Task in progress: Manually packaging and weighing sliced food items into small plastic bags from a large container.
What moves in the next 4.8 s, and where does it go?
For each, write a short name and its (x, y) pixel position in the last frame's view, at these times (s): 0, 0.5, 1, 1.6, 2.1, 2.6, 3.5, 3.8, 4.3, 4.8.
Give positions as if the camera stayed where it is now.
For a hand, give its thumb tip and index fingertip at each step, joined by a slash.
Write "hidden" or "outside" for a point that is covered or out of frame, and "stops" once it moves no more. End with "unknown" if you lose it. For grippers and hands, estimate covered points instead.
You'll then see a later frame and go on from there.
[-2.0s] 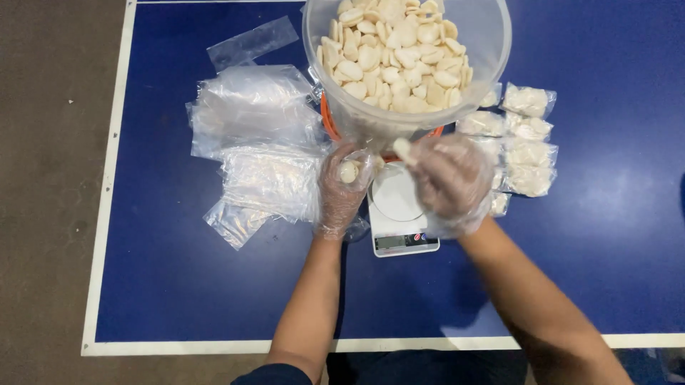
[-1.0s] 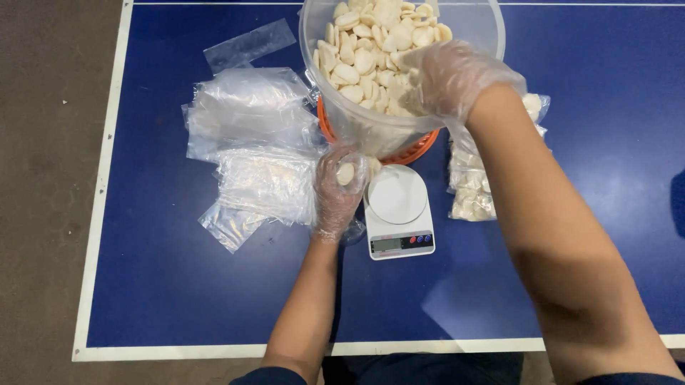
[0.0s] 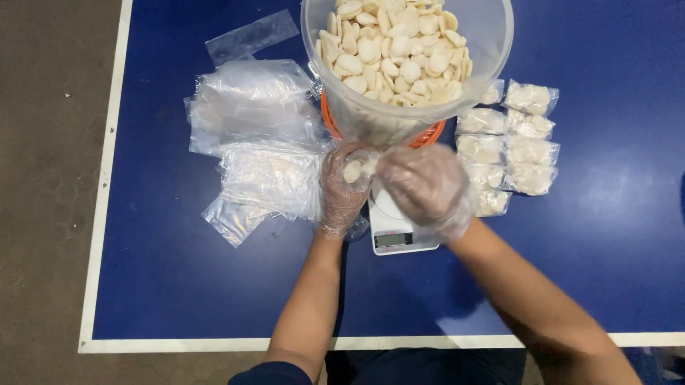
small clear plastic bag of slices: (354, 171) (393, 190) (428, 225) (480, 252) (477, 265) (506, 279) (545, 251) (492, 257) (457, 254) (437, 252)
left hand: (375, 165)/(356, 145) (396, 211)/(376, 160) (453, 242)/(446, 196) (513, 282)/(497, 236) (499, 276)/(500, 250) (515, 326)/(514, 241) (513, 306)/(498, 216) (497, 293)/(493, 226) (465, 252)/(463, 230) (415, 232)/(426, 222)
right hand: (386, 176)/(384, 170) (418, 199)/(411, 189) (451, 231)/(454, 223) (497, 282)/(514, 249) (516, 295)/(511, 278) (572, 318)/(584, 296) (604, 263)/(588, 254) (601, 292)/(553, 271) (457, 258)/(465, 237) (479, 279)/(451, 257)

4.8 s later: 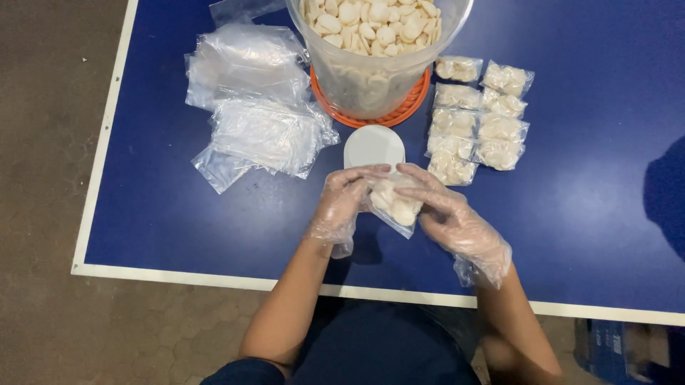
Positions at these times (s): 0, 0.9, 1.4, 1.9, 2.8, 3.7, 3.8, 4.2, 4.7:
small clear plastic bag of slices: (394, 202) (382, 159) (386, 155) (386, 155) (375, 158) (393, 192) (395, 198) (398, 205) (394, 209)
left hand: (373, 179)/(384, 171) (374, 154)/(364, 154) (300, 153)/(306, 174) (268, 163)/(292, 176) (286, 170)/(298, 167) (406, 197)/(395, 164) (415, 204)/(406, 175) (409, 200)/(400, 181) (419, 205)/(410, 185)
right hand: (422, 220)/(395, 195) (430, 205)/(418, 206) (431, 208)/(444, 239) (440, 213)/(449, 238) (373, 175)/(371, 142) (389, 229)/(423, 171) (403, 211)/(418, 184) (399, 218)/(415, 183) (390, 220)/(412, 193)

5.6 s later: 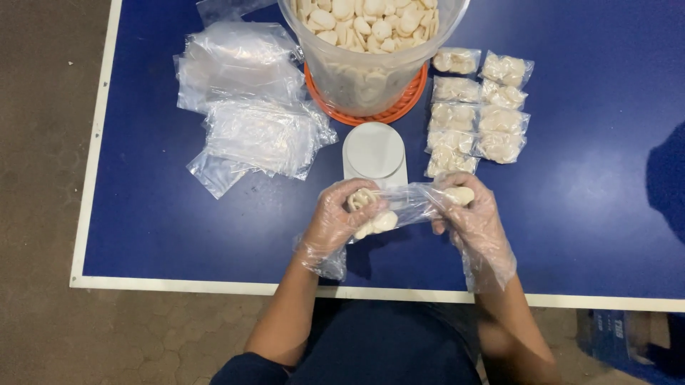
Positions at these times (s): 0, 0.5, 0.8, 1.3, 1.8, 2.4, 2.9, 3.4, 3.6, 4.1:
small clear plastic bag of slices: (375, 211) (312, 200) (336, 207) (355, 200) (392, 199) (381, 199) (389, 199) (401, 201) (399, 212) (386, 209)
small bunch of pale food slices: (459, 196) (488, 61) (427, 8) hidden hidden hidden hidden hidden hidden hidden
left hand: (388, 207)/(380, 186) (312, 184)/(307, 178) (339, 190)/(335, 184) (357, 189)/(338, 188) (409, 207)/(392, 179) (398, 211)/(393, 178) (404, 210)/(389, 180) (389, 199)/(385, 189) (385, 209)/(386, 191) (369, 195)/(377, 189)
right hand: (432, 201)/(444, 184) (476, 53)/(472, 32) (399, 15)/outside (445, 161)/(415, 161) (403, 198)/(405, 190) (421, 216)/(441, 176) (428, 189)/(462, 133) (378, 215)/(386, 195) (393, 206)/(398, 201) (409, 225)/(386, 202)

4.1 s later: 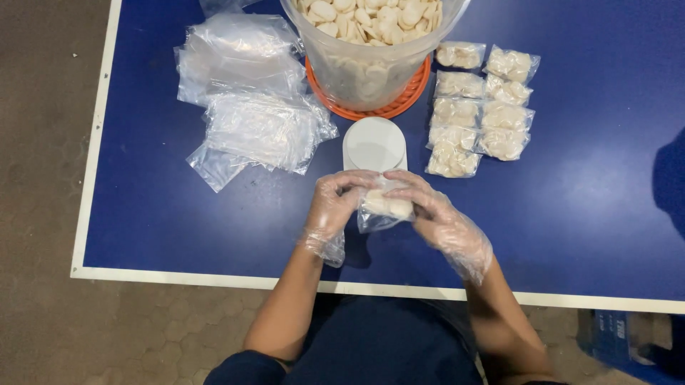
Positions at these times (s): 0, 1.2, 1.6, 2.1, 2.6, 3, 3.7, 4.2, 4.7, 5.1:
small clear plastic bag of slices: (385, 205) (381, 151) (381, 151) (381, 151) (386, 149) (416, 157) (443, 199) (438, 201) (425, 205) (419, 205)
left hand: (368, 191)/(376, 184) (311, 161)/(303, 166) (314, 185)/(308, 192) (335, 150)/(326, 144) (381, 137)/(361, 123) (395, 150)/(394, 151) (445, 206)/(436, 182) (447, 230)/(444, 177) (429, 222)/(430, 196) (428, 218)/(429, 187)
right hand: (407, 221)/(384, 198) (421, 198)/(419, 225) (419, 200)/(430, 229) (424, 198)/(433, 227) (424, 195)/(431, 226) (433, 192)/(427, 205) (460, 185)/(465, 178) (466, 191)/(468, 194) (497, 230)/(533, 171) (436, 233)/(463, 180)

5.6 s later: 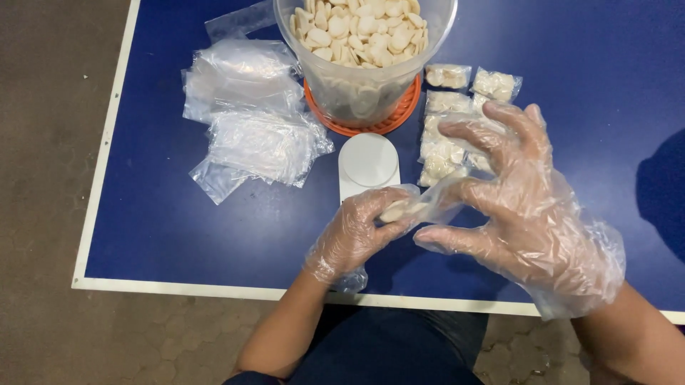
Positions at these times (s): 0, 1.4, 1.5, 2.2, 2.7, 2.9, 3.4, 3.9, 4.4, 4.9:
small clear plastic bag of slices: (402, 209) (418, 210) (412, 210) (417, 223) (392, 217) (386, 224) (407, 216) (409, 207) (410, 213) (414, 215)
left hand: (413, 220)/(415, 195) (418, 208)/(414, 191) (408, 199)/(402, 188) (402, 205)/(403, 201) (385, 181)/(390, 178) (364, 165)/(373, 159) (411, 208)/(409, 194) (402, 200)/(403, 188) (407, 200)/(403, 188) (402, 204)/(405, 192)
right hand: (421, 244)/(450, 213) (406, 200)/(412, 187) (400, 193)/(409, 192) (450, 171)/(448, 165) (378, 229)/(384, 216) (367, 242)/(375, 228) (384, 203)/(386, 199) (410, 189)/(406, 193) (403, 203)/(414, 188) (425, 204)/(436, 193)

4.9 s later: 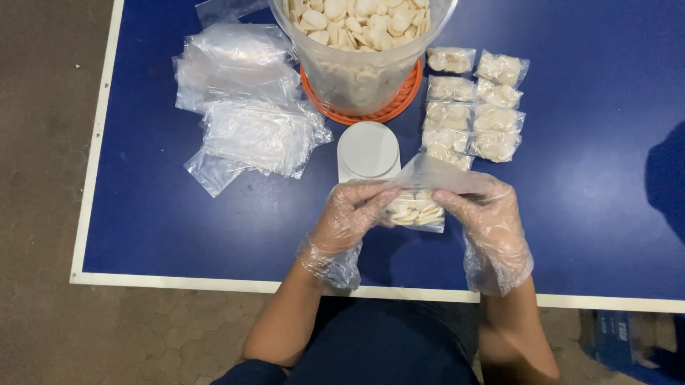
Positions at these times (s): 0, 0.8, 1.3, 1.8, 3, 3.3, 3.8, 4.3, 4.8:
small clear plastic bag of slices: (415, 207) (420, 215) (425, 221) (424, 215) (411, 216) (410, 219) (410, 216) (432, 221) (455, 228)
left hand: (402, 197)/(406, 184) (399, 199)/(411, 195) (425, 238)/(431, 197) (426, 230)/(416, 195) (408, 208)/(406, 194) (421, 244)/(424, 201) (422, 222)/(420, 201) (437, 222)/(441, 188) (458, 236)/(456, 216)
right hand: (426, 197)/(438, 185) (439, 213)/(433, 201) (437, 210)/(431, 200) (445, 208)/(440, 197) (400, 215)/(402, 190) (418, 206)/(420, 190) (401, 231)/(402, 212) (419, 238)/(431, 207) (450, 244)/(488, 193)

